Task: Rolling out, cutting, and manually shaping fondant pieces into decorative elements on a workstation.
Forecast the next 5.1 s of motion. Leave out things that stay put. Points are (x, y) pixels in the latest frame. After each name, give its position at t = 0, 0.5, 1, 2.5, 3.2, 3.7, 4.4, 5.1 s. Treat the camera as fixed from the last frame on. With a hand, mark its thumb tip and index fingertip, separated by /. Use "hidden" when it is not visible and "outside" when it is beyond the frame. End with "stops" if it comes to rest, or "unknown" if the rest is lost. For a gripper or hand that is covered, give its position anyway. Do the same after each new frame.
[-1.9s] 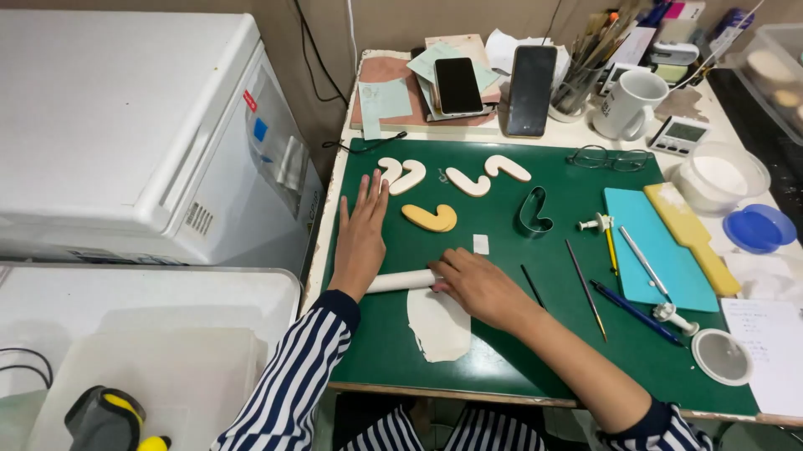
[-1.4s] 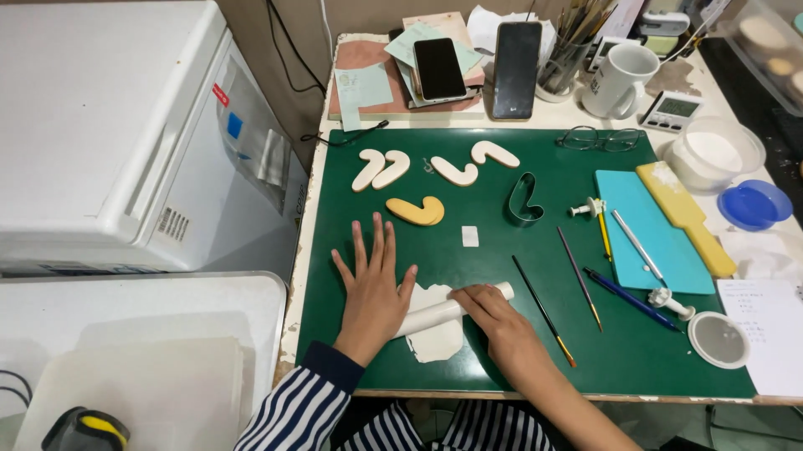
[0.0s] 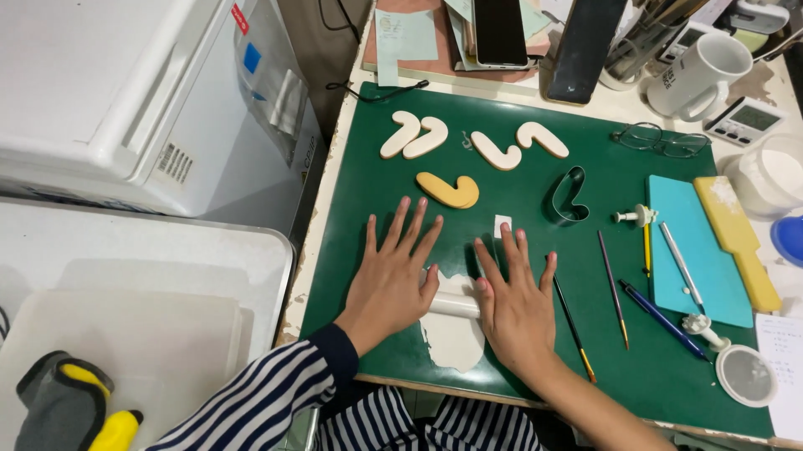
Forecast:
white rolling pin: (457, 304) (450, 265) (461, 293) (456, 261) (481, 359) (564, 297) (599, 305) (599, 305)
metal candy cane cutter: (568, 197) (568, 197) (568, 197) (568, 197) (568, 197) (568, 197) (563, 184) (439, 307)
left hand: (437, 266)/(441, 216) (428, 198)/(440, 148) (444, 216)/(447, 164) (408, 172)/(429, 125) (449, 366)/(445, 313) (417, 329)/(406, 268) (401, 307)/(395, 256) (403, 310)/(394, 260)
right hand: (481, 280)/(477, 243) (491, 213)/(494, 185) (486, 311)/(463, 275) (486, 262)/(464, 241) (506, 375)/(488, 341) (591, 351)/(593, 317) (543, 200)/(580, 145) (429, 338)/(434, 265)

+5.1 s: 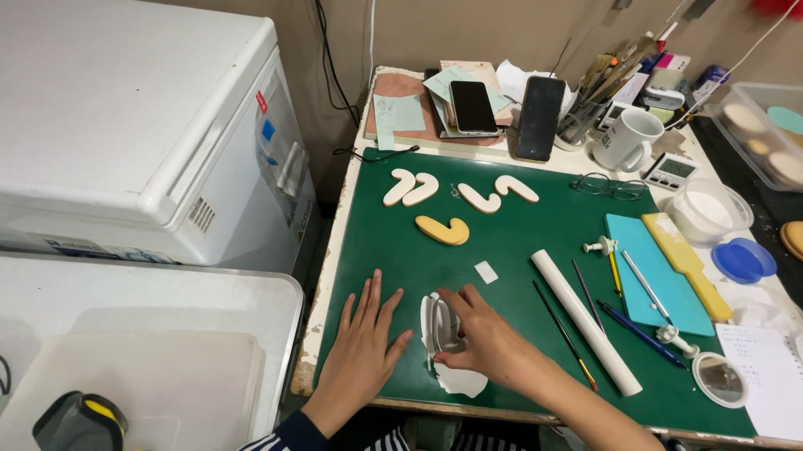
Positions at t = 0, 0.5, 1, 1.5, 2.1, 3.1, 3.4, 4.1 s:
left hand: (413, 334)/(402, 289) (428, 342)/(415, 287) (456, 363)/(452, 295) stops
right hand: (437, 361)/(437, 294) (461, 374)/(448, 297) (452, 367)/(454, 328) (455, 365)/(453, 343) stops

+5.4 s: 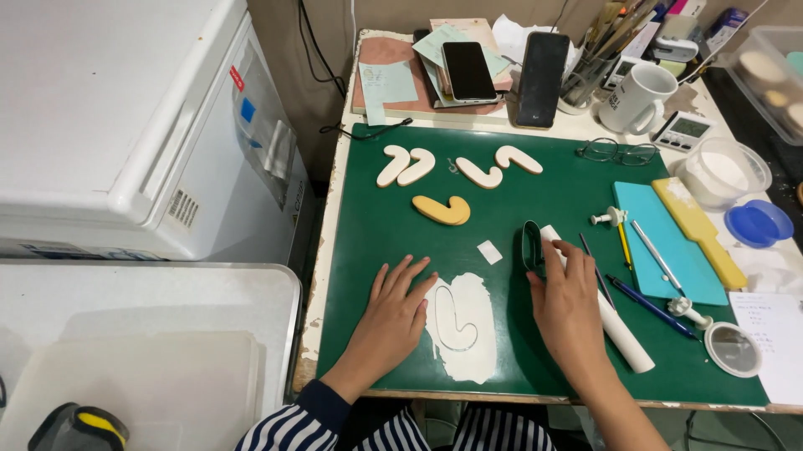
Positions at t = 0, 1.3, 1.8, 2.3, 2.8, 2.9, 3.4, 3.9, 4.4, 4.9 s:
white fondant sheet: (462, 328) (464, 336) (480, 346) (577, 338) (542, 307) stops
plain candy cane cookie: (442, 210) (442, 210) (442, 210) (442, 210) (455, 208) (450, 209) (449, 207) (432, 280) (387, 346) (395, 346)
thin black paintbrush: (573, 307) (573, 307) (573, 307) (573, 307) (575, 319) (576, 319) outside outside outside outside
left hand: (425, 303)/(438, 277) (431, 301)/(430, 305) (447, 321)/(448, 317) (562, 337)/(568, 311) (471, 227)/(470, 190) (467, 234)/(457, 188) (454, 220)/(455, 199) (433, 300)/(449, 276) (386, 370)/(403, 335) (403, 372)/(382, 306)
right hand: (536, 274)/(546, 241) (469, 304)/(461, 266) (524, 305)/(521, 275) (612, 332)/(611, 310) (585, 352)/(590, 336) (587, 344)/(587, 344) outside (780, 212)/(781, 219) (797, 202)/(802, 210) (794, 185)/(785, 187)

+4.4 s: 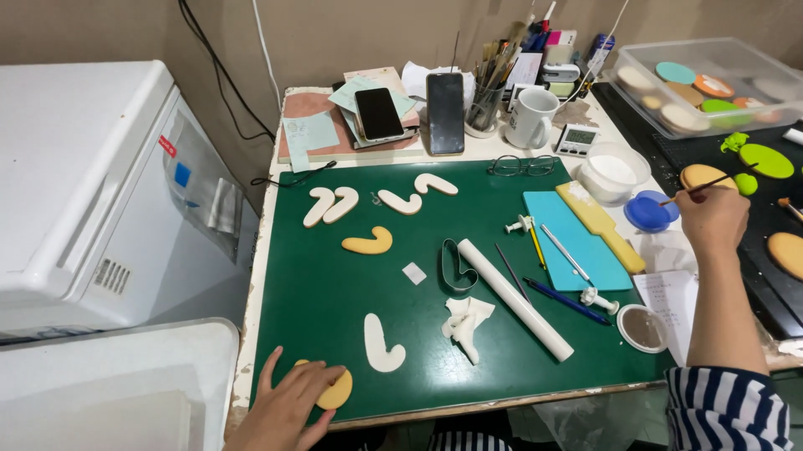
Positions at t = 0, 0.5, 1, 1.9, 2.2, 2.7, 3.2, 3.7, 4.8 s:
thin black paintbrush: (710, 184) (675, 180) (334, 327) (319, 345) (322, 339) (331, 334) (334, 345) (327, 356) (331, 365)
left hand: (328, 413)/(342, 374) (340, 411)/(311, 348) (346, 403)/(295, 340) (348, 404)/(287, 337) (348, 405)/(287, 337) (345, 405)/(284, 332) stops
right hand: (681, 193)/(688, 199) (662, 179)/(656, 182) (315, 349)/(308, 346) (306, 363)/(299, 355) (308, 356)/(300, 349) (322, 350)/(313, 345) (324, 361)/(318, 361) (315, 374)/(309, 369) (325, 384)/(320, 378)

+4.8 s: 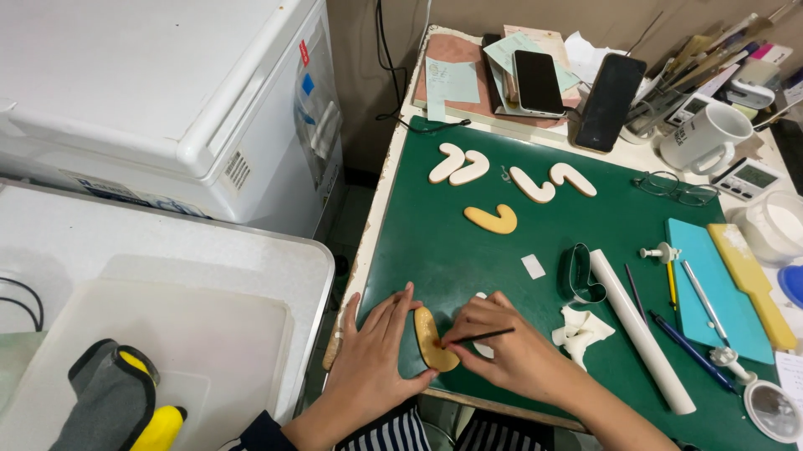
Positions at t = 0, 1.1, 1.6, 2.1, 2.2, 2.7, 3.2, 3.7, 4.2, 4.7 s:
thin black paintbrush: (472, 338) (480, 332) (537, 325) outside outside outside outside (490, 334) (495, 334) (512, 339)
left hand: (438, 374)/(412, 285) (439, 374)/(412, 286) (438, 375)/(412, 286) (425, 365)/(405, 280) (425, 364)/(404, 279) (436, 361)/(408, 279) (436, 367)/(413, 281) (440, 370)/(419, 287) stops
right hand: (446, 351)/(440, 343) (446, 347)/(434, 337) (496, 340)/(480, 338) outside outside outside outside (466, 344)/(460, 345) (472, 341)/(464, 348) (483, 348)/(475, 349)

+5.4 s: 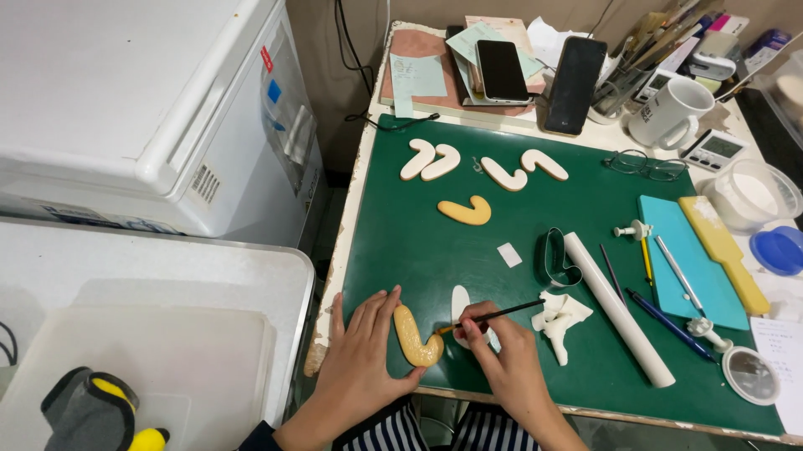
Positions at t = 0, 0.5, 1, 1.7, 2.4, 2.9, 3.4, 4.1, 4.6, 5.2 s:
thin black paintbrush: (491, 316) (499, 322) (482, 324) (490, 325) (594, 329) (612, 368) stops
small white square scraper: (509, 254) (509, 254) (509, 254) (509, 254) (509, 254) (509, 254) (505, 256) (469, 267) (463, 278) hidden
left hand: (427, 368)/(397, 290) (429, 369)/(398, 290) (429, 369)/(399, 290) (430, 369)/(399, 291) (424, 367)/(405, 294) (423, 368)/(407, 296) (427, 369)/(405, 297) (421, 364)/(402, 292) (427, 332)/(424, 284) (459, 319)/(455, 310)
right hand: (467, 323)/(462, 328) (476, 328)/(468, 331) (457, 332)/(448, 337) (465, 334)/(458, 340) (587, 338)/(592, 356) (532, 268)/(525, 258) (512, 267)/(504, 244) (471, 263)/(470, 262) (464, 269)/(464, 272) (476, 314)/(469, 314)

